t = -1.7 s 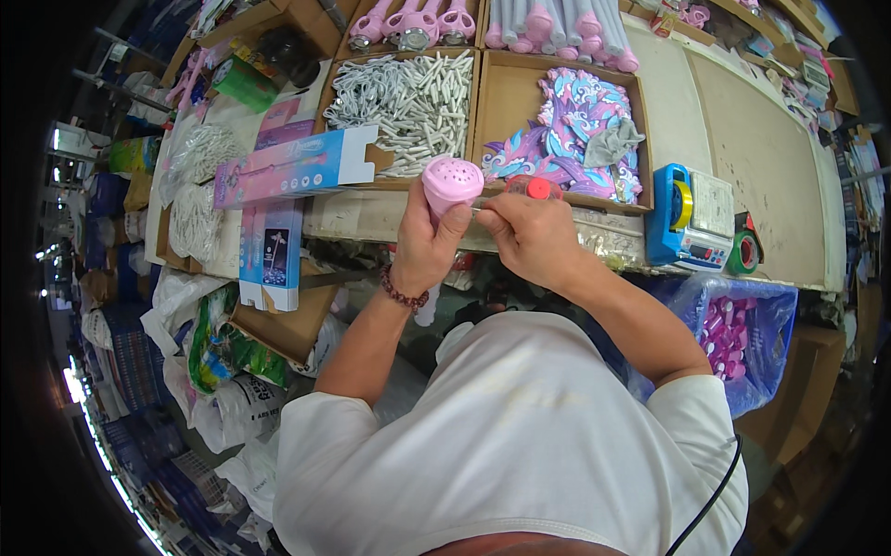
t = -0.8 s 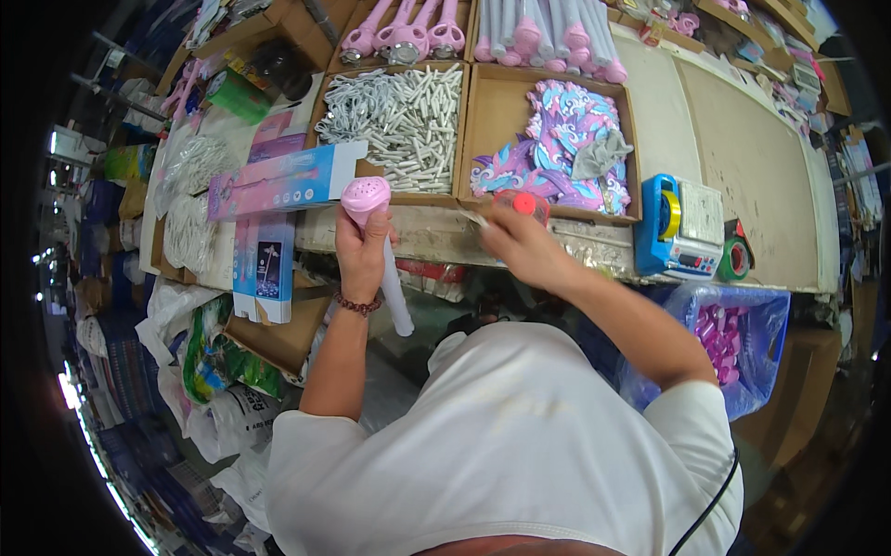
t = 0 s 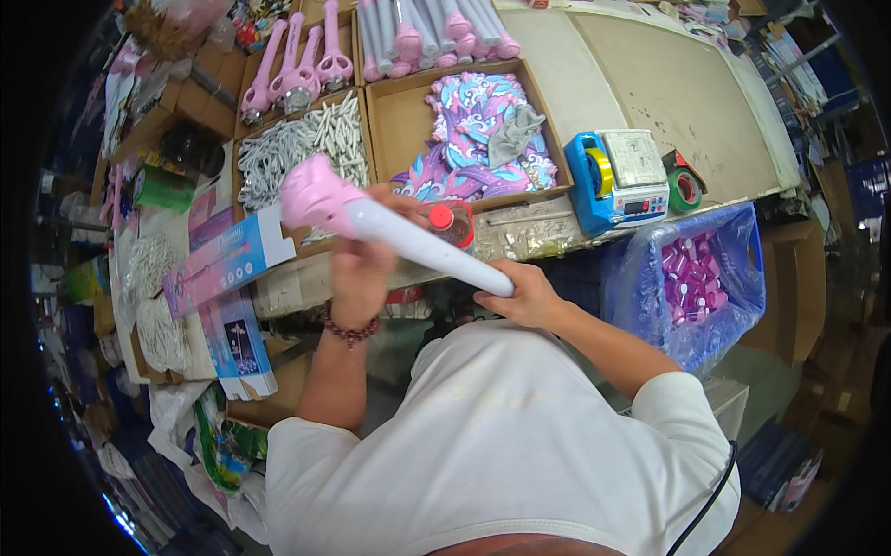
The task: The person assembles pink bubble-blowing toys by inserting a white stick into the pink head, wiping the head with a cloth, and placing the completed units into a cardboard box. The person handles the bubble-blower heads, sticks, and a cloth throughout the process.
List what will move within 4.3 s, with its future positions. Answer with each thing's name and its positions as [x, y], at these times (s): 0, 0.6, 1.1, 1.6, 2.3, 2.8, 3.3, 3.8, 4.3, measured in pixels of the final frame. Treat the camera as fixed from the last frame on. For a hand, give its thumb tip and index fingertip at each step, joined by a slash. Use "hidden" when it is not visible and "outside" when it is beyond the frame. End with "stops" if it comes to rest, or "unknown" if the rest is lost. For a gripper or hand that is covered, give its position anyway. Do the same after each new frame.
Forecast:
white wand with pink head: [390, 229] [628, 110] [537, 11] [446, 85] outside [404, 12] stops
left hand: [377, 251]/[388, 193] [367, 225]/[369, 212] [459, 184]/[450, 168] [396, 107]/[409, 67] [431, 11]/outside [397, 20]/[394, 10] [318, 125]/[314, 119] [382, 263]/[371, 256] [419, 281]/[376, 233]
right hand: [478, 301]/[480, 276] [601, 198]/[599, 198] [552, 67]/[544, 74] [522, 97]/[508, 91] [580, 182]/[573, 184] [585, 221]/[578, 222] [663, 239]/[656, 236] [663, 225]/[655, 222] [512, 272]/[509, 265]

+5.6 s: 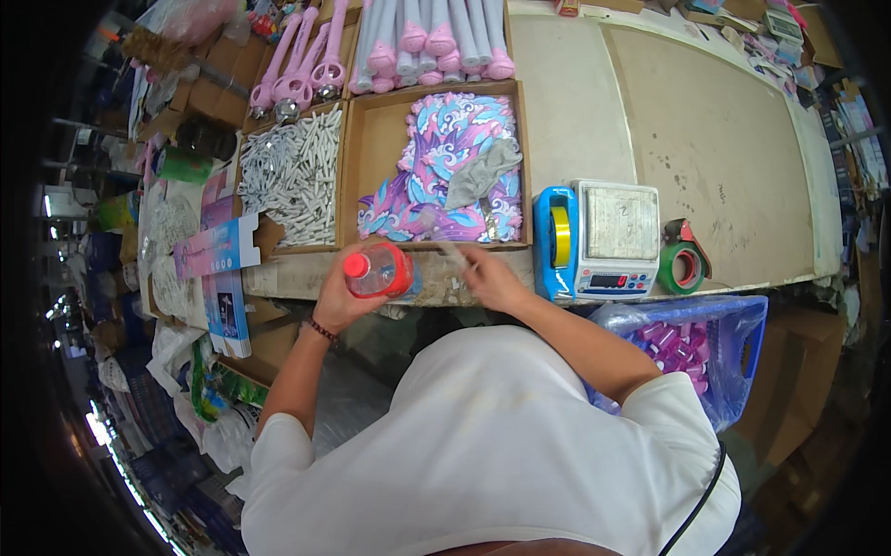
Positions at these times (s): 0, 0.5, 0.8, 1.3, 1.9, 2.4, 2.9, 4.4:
plastic bottle with red cap: [376, 271] [436, 243] [500, 163] outside outside [514, 5] stops
white toothbrush: [451, 253] [429, 276] [492, 201] outside outside hidden hidden hidden
left hand: [387, 302]/[366, 246] [441, 282]/[403, 198] [452, 257]/[426, 191] [401, 309]/[379, 284] [403, 316]/[381, 296] [400, 312]/[378, 291] [402, 306]/[380, 282] [409, 293]/[391, 274]
right hand: [460, 273]/[456, 262] [450, 283]/[443, 205] [502, 208]/[506, 129] outside outside [538, 48]/[547, 37] [505, 177]/[484, 146] [504, 93]/[501, 91]

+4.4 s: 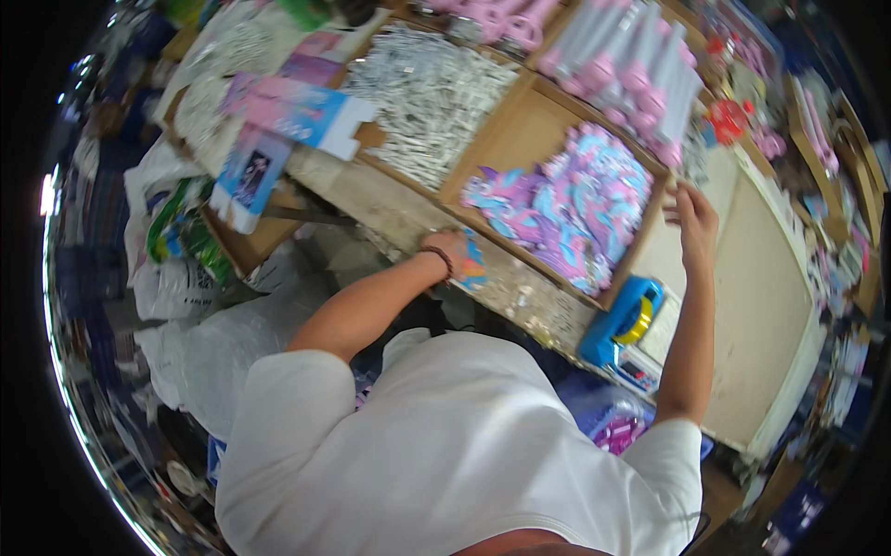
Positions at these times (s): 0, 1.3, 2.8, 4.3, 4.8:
long pink and blue toy box: [297, 111] [300, 111] [324, 269] [317, 365] [370, 365]
left hand: [464, 276]/[453, 247] [294, 156]/[330, 91] [303, 305]/[299, 177] [298, 420]/[237, 282] [350, 430]/[262, 278]
right hand: [681, 192]/[674, 184] [563, 332]/[574, 320] [403, 340]/[462, 196] [415, 452]/[441, 483] [445, 467]/[493, 489]

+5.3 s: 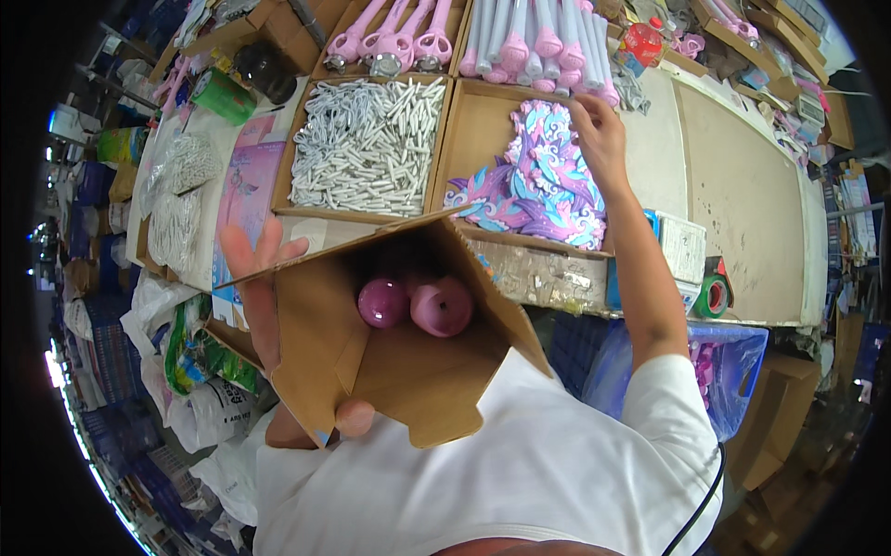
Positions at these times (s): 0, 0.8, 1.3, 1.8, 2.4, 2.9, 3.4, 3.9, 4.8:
white wand with pink head: [603, 63] [594, 2] [695, 205] [598, 353] hidden hidden [404, 351] [451, 339] [562, 358]
long pink and blue toy box: [397, 327] [380, 277] [490, 358] [518, 417] [385, 416] [376, 409] [418, 374] [464, 361] [544, 402]
left hand: [327, 403]/[221, 244] [336, 349]/[241, 210] [489, 421]/[355, 275] [510, 450]/[399, 359] [413, 463]/[298, 318] [400, 462]/[287, 318] [415, 441]/[292, 297] [443, 419]/[363, 353] [397, 278]/[380, 201]
right hand: [566, 103]/[567, 97] [634, 57]/[631, 54] [818, 202]/[789, 135] [711, 401]/[727, 325] [480, 408]/[475, 385] [457, 382]/[465, 373] [555, 352]/[522, 279] [590, 401]/[538, 280] [656, 480]/[652, 456]

